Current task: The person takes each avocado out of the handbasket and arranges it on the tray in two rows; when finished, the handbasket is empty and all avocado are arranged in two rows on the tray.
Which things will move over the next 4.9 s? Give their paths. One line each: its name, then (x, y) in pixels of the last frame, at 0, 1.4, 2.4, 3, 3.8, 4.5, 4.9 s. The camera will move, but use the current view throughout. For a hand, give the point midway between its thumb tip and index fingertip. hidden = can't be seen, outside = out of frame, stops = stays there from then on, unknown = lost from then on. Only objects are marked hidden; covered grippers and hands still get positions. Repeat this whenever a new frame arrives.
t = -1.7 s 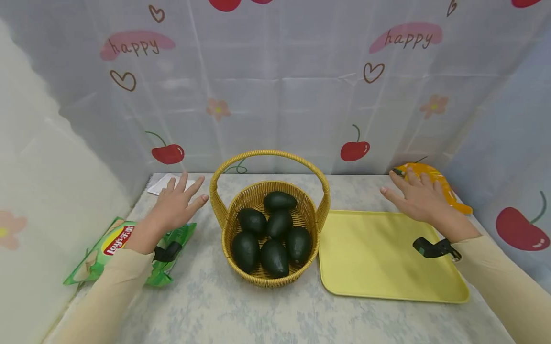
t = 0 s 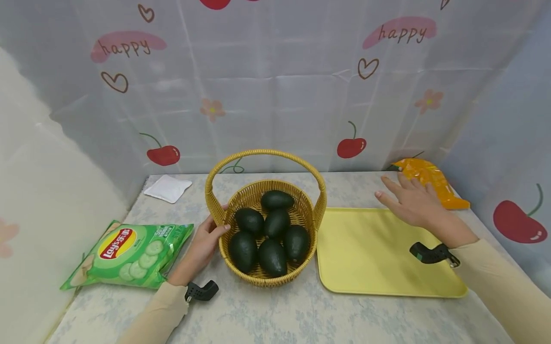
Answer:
right hand: (381, 186) (345, 210) (276, 242) (264, 257) (262, 262) (265, 269) (267, 264)

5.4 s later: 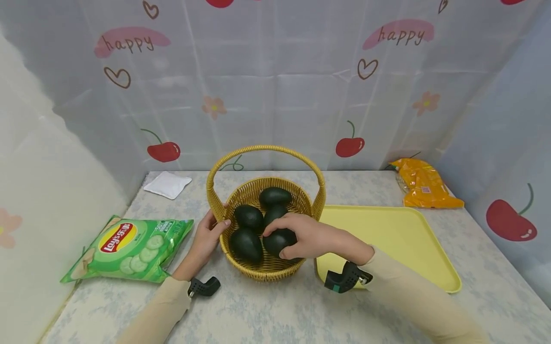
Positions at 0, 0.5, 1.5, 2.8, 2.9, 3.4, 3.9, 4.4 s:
dark green avocado: (281, 243) (300, 241) (338, 234) (327, 215) stops
right hand: (276, 246) (294, 237) (335, 230) (323, 207) (324, 206) (325, 204) (332, 205) (332, 216)

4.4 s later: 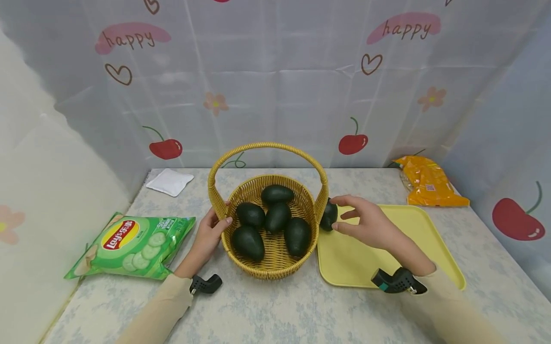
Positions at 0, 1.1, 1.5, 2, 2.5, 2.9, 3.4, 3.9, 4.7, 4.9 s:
dark green avocado: (248, 243) (248, 243) (248, 243) (248, 247) (250, 250) (251, 252) (251, 251) (255, 248) (291, 240) (306, 243)
right hand: (334, 214) (268, 232) (250, 237) (246, 243) (247, 250) (245, 252) (246, 254) (249, 249) (288, 237) (302, 239)

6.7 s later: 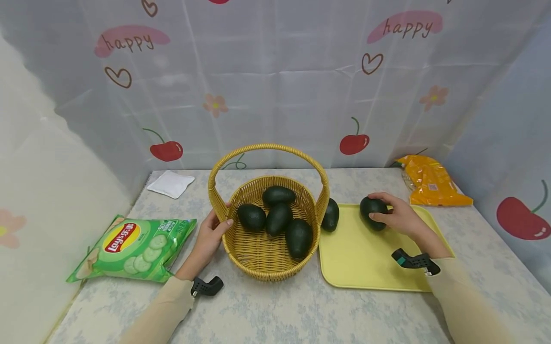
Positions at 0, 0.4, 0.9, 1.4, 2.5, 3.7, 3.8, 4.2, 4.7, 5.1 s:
right hand: (370, 206) (369, 204) (370, 202) (370, 200) (374, 198) (367, 199) (362, 203) (333, 225) (297, 229) (266, 215)

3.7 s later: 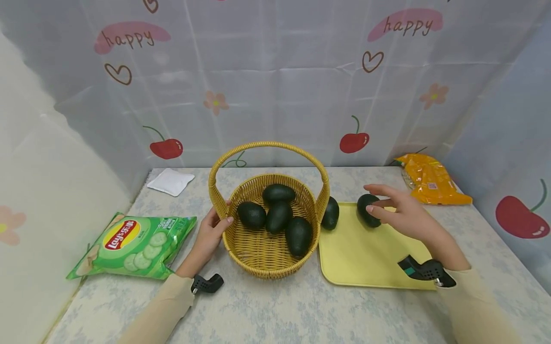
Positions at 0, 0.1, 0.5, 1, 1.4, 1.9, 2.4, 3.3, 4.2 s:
dark green avocado: (251, 215) (251, 215) (251, 215) (251, 215) (251, 215) (251, 215) (250, 215) (248, 229) (247, 228)
right hand: (367, 198) (362, 201) (333, 223) (297, 227) (267, 213) (249, 206) (244, 211) (240, 234) (241, 234)

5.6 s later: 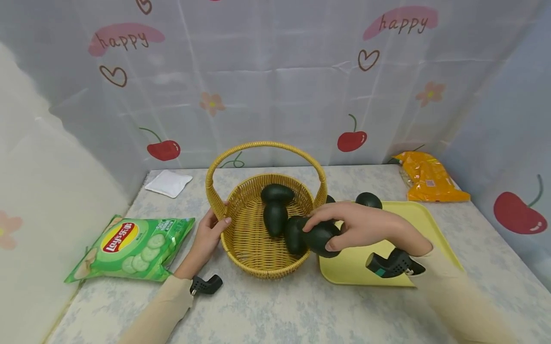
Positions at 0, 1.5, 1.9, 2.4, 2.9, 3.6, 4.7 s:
dark green avocado: (323, 238) (423, 209) (421, 209) (418, 210) (422, 209) stops
right hand: (319, 240) (419, 206) (419, 206) (418, 205) (420, 205) (427, 196) (341, 229)

